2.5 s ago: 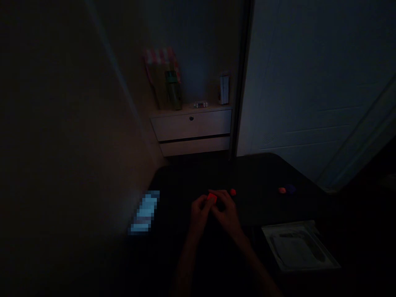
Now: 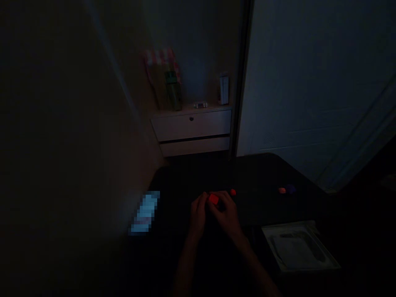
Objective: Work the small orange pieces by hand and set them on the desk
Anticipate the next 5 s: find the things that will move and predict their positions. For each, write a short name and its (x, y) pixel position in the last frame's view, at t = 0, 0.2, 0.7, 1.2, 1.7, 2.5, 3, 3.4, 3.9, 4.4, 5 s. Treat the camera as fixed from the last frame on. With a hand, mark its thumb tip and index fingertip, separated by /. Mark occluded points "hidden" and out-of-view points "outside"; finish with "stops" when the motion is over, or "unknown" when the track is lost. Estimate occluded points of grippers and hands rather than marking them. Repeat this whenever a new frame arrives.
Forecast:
flat orange rectangular piece: (213, 199) (214, 199) (211, 195) (213, 196) (213, 196) (216, 194) stops
left hand: (204, 194)/(208, 196) (209, 195)/(213, 199) (210, 194)/(212, 196) (210, 195)/(213, 194) (211, 196)/(213, 192) (209, 196)/(212, 193) (210, 197)/(214, 192) (211, 198)/(215, 192) stops
right hand: (210, 201)/(209, 195) (211, 202)/(208, 193) (213, 197)/(211, 194) (217, 194)/(214, 192) (217, 194)/(213, 195) (216, 193)/(216, 191) stops

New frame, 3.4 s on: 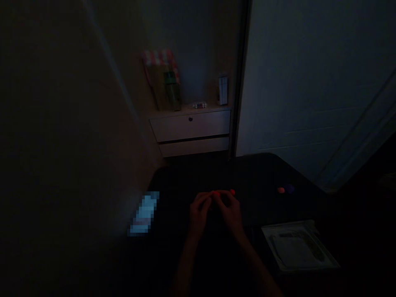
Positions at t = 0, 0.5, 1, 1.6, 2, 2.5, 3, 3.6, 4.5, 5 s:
flat orange rectangular piece: (216, 193) (217, 193) (217, 193) (217, 193) (218, 193) (218, 193) (211, 194) (210, 195) stops

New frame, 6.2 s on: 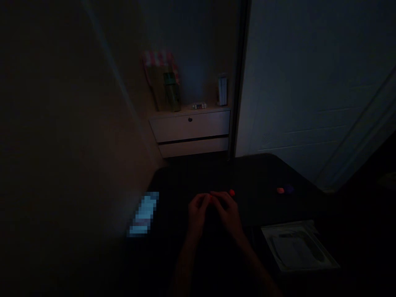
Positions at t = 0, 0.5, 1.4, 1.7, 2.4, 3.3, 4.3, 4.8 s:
flat orange rectangular piece: (209, 198) (215, 195) hidden hidden (244, 192) stops
small rounded orange piece: (232, 192) (232, 192) (232, 192) (232, 192) (211, 196) stops
right hand: (213, 197)/(210, 194) (221, 194)/(220, 191) (236, 190)/(236, 190) (231, 191)/(231, 190) (212, 197)/(211, 194) (217, 196)/(214, 195) (211, 202)/(208, 193) (215, 199)/(211, 192)

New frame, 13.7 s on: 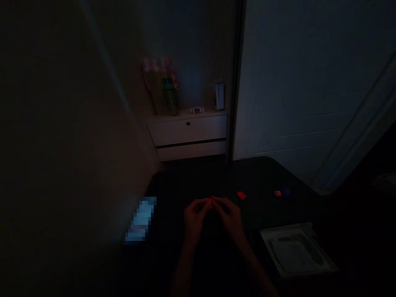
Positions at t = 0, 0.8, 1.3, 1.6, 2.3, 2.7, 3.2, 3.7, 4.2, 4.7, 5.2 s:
right hand: (214, 202)/(211, 198) (212, 204)/(208, 198) (211, 204)/(206, 198) (213, 202)/(212, 194) (213, 202)/(211, 199) (210, 205)/(206, 195) (208, 208)/(206, 194) (205, 210)/(204, 194) (207, 208)/(203, 195) (211, 204)/(208, 197) (214, 202)/(209, 192)

